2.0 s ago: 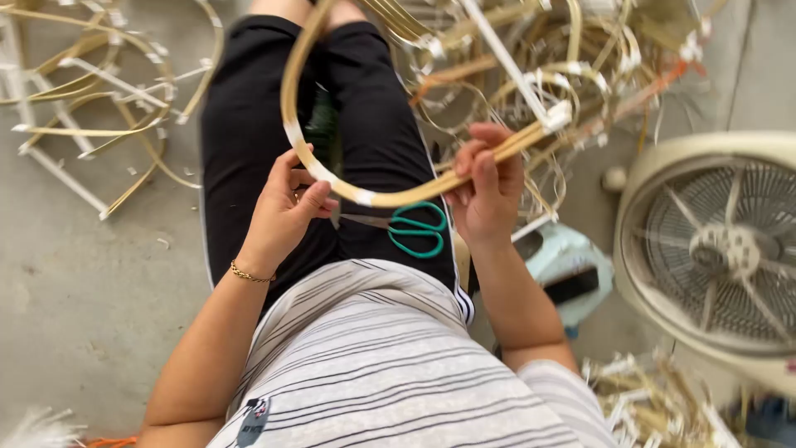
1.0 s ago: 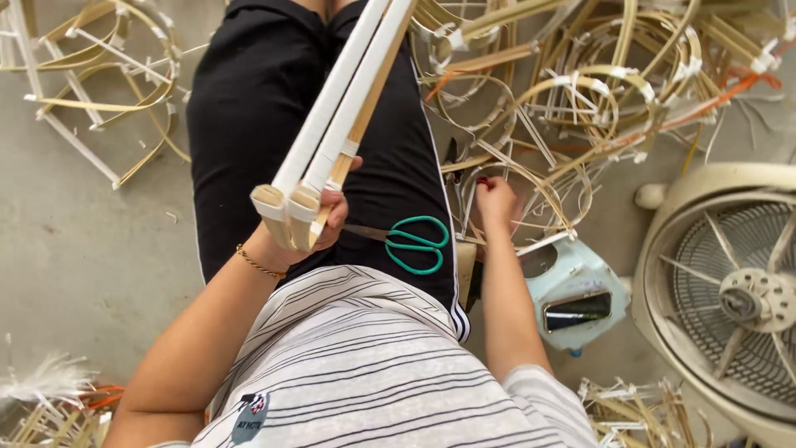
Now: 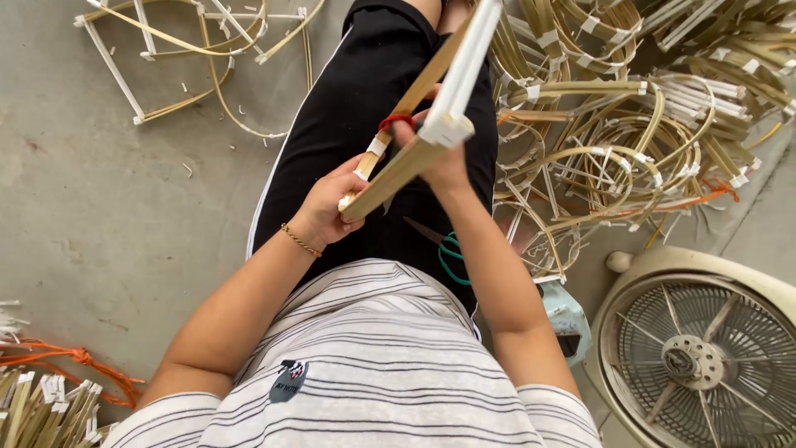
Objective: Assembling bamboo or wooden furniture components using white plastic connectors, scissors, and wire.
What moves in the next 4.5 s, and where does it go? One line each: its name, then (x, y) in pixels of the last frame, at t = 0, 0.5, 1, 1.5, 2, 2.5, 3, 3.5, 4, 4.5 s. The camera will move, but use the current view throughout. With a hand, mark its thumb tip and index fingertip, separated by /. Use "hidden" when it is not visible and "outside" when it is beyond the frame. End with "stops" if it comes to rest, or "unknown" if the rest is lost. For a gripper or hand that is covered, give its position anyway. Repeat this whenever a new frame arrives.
large U-shaped bamboo frame with white crossbars: (423, 118) (424, 110) (430, 111) (429, 129) (436, 127) (414, 193) (399, 165) (568, 159) (513, 181) (276, 36)
small red and dark gray tool: (398, 124) (475, 47) (428, 84) (373, 164) (378, 164) (389, 153) (436, 138) (461, 204) (458, 238) (512, 240)
left hand: (365, 185)/(380, 157) (369, 181)/(387, 165) (365, 184)/(380, 155) (360, 181)/(375, 148) (362, 182)/(377, 152) (371, 182)/(391, 157) (362, 169)/(375, 142) (382, 159)/(364, 130) (371, 131)/(387, 105) (231, 74)/(209, 57)
right hand: (397, 127)/(422, 97) (458, 44)/outside (429, 80)/(459, 38) (367, 169)/(393, 122) (368, 168)/(390, 121) (381, 157)/(396, 121) (419, 132)/(439, 105) (481, 173)/(463, 172) (462, 210)/(453, 213) (505, 239)/(511, 232)

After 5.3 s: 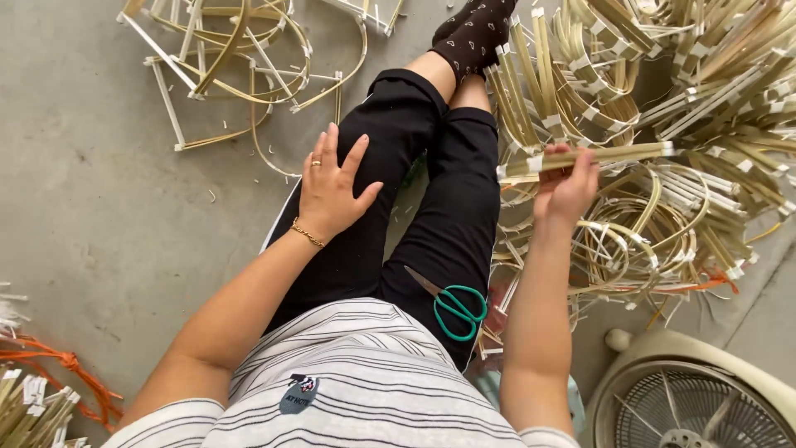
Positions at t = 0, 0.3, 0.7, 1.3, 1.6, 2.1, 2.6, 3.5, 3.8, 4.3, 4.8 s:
U-shaped bamboo frame with white crossbars: (585, 158) (436, 145) (439, 199) (445, 214) (442, 220) (458, 234) (420, 267) (347, 212) (345, 214) (370, 210) (393, 191)
left hand: (377, 185)/(363, 136) (352, 134)/(396, 136) (347, 115)/(361, 167) (392, 168)/(400, 152) (386, 194)/(395, 161) (411, 247)/(422, 208) (473, 198)/(506, 153) (432, 262)/(414, 257) (434, 275)/(416, 263) (427, 270)/(410, 260) (366, 156)/(390, 140)
right hand: (592, 152)/(577, 150) (396, 234)/(400, 222) (496, 243)/(527, 209) (518, 239)/(520, 214) (521, 239)/(510, 223) (523, 236)/(517, 205) (485, 192)/(467, 177) (457, 270)/(442, 284) (443, 267)/(448, 284) (434, 260)/(425, 265) (488, 274)/(488, 272)

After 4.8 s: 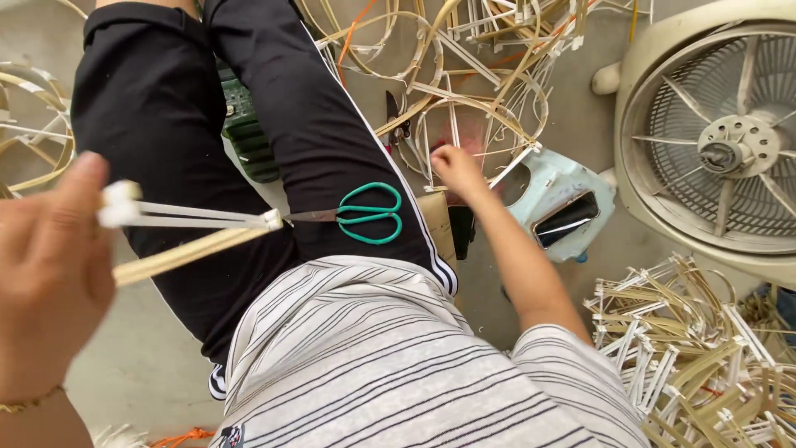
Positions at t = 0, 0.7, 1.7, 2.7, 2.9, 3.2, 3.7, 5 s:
U-shaped bamboo frame with white crossbars: (162, 236) (142, 311) (258, 349) (273, 357) (273, 353) (243, 262) (223, 198) (182, 105)
green-handled scissors: (351, 215) (351, 215) (351, 215) (351, 215) (351, 215) (351, 215) (351, 215) (357, 231)
red-handled pruning shears: (397, 128) (477, 118) (382, 99) (321, 212) (328, 200) (386, 125) (437, 133) hidden
left hand: (108, 223)/(99, 192) (55, 172)/(80, 151) (234, 210)/(256, 182) (241, 217)/(262, 203) (242, 211)/(265, 197) (184, 137)/(202, 121) (158, 231)/(116, 212) (133, 198)/(116, 178)
right hand: (432, 160)/(433, 157) (512, 124)/(511, 116) (402, 163)/(385, 129) (364, 255)/(322, 176) (361, 240)/(328, 184) (396, 161)/(394, 108) (432, 153)/(455, 119) (366, 244)/(350, 199)

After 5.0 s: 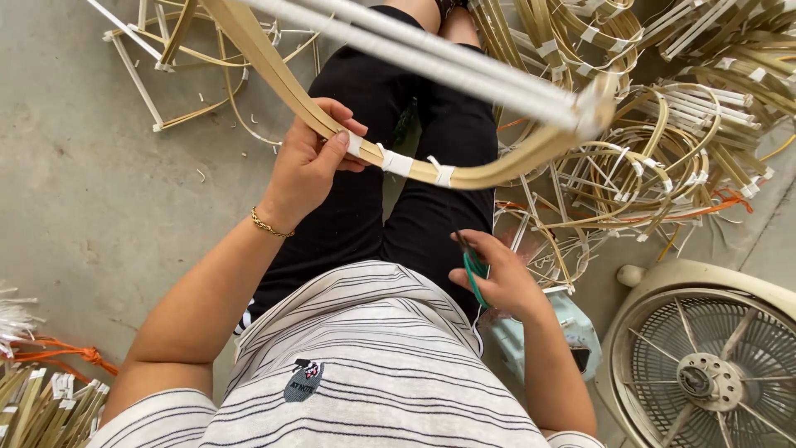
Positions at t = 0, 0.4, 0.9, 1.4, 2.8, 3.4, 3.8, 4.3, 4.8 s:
U-shaped bamboo frame with white crossbars: (410, 100) (436, 80) (332, 95) (447, 155) (447, 155) (483, 228) (488, 169) (499, 139) (517, 170)
green-handled scissors: (473, 264) (528, 229) (442, 243) (487, 237) (432, 236) (428, 229) (426, 228) (461, 230) (464, 223)
left hand: (344, 133)/(346, 113) (357, 143)/(357, 123) (345, 108)/(370, 111) (400, 161)/(416, 175) (396, 164)/(391, 164) (399, 173)/(388, 175) (400, 165)/(395, 159) (393, 164)/(394, 159) (407, 182)/(396, 162)
right hand: (452, 278)/(457, 237) (502, 246)/(513, 206) (448, 258)/(449, 228) (414, 187)/(408, 169) (461, 224)/(407, 226) (455, 216)/(406, 214) (443, 217)/(403, 214) (482, 224)/(435, 215) (468, 213)/(441, 208)

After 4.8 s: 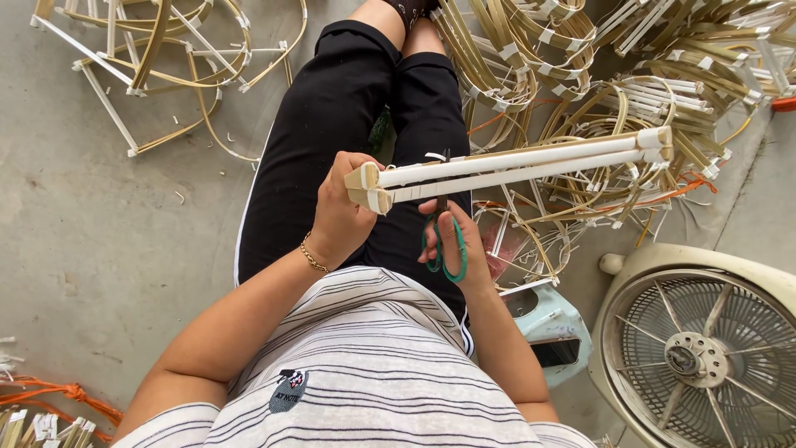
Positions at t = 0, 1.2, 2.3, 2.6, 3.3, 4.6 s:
U-shaped bamboo frame with white crossbars: (491, 168) (407, 169) (106, 15) stops
U-shaped bamboo frame with loose white ties: hidden hidden hidden hidden (402, 124) (394, 193)
green-handled scissors: (444, 224) (428, 272) stops
left hand: (385, 188)/(372, 170) (341, 184)/(341, 173) (318, 150)/(273, 99) (314, 157)/(268, 110) (263, 71)/(328, 112) (324, 147)/(326, 124)
right hand: (447, 214)/(422, 211) (476, 203)/(468, 180) (508, 155)/(535, 145) (517, 154)/(546, 141) (418, 221)/(384, 204) (437, 232)/(445, 195)

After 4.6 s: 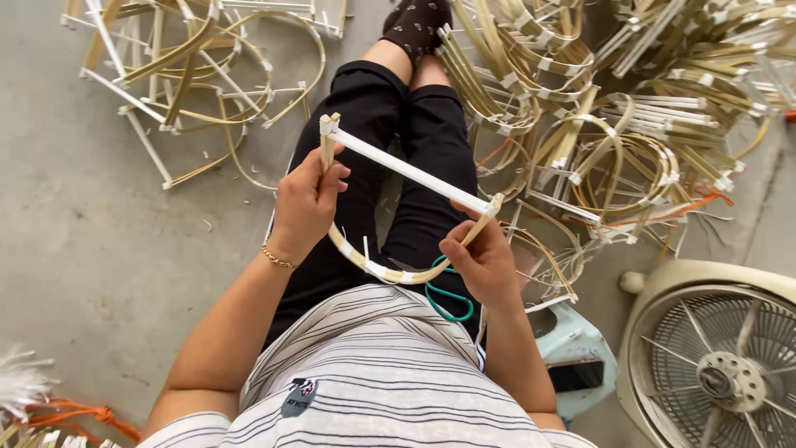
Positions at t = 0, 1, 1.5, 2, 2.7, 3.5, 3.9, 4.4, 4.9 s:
U-shaped bamboo frame with loose white ties: (404, 205) (455, 165) (509, 232) (474, 229) (452, 203) (455, 185) (434, 146) (468, 159) (414, 105)
left hand: (338, 165)/(339, 144) (349, 182)/(354, 166) (388, 230)/(387, 201) (389, 200)/(390, 198) (366, 177)/(370, 193) (369, 204)/(377, 219) (404, 178)/(412, 180) (434, 188)/(444, 178) (395, 108)/(383, 84)
right hand: (447, 242)/(454, 206) (485, 230)/(492, 193) (507, 226)/(513, 182) (477, 217)/(474, 186) (383, 183)/(381, 176) (368, 274)/(376, 273) (445, 152)/(434, 174) (538, 149)/(529, 182) (614, 123)/(604, 100)

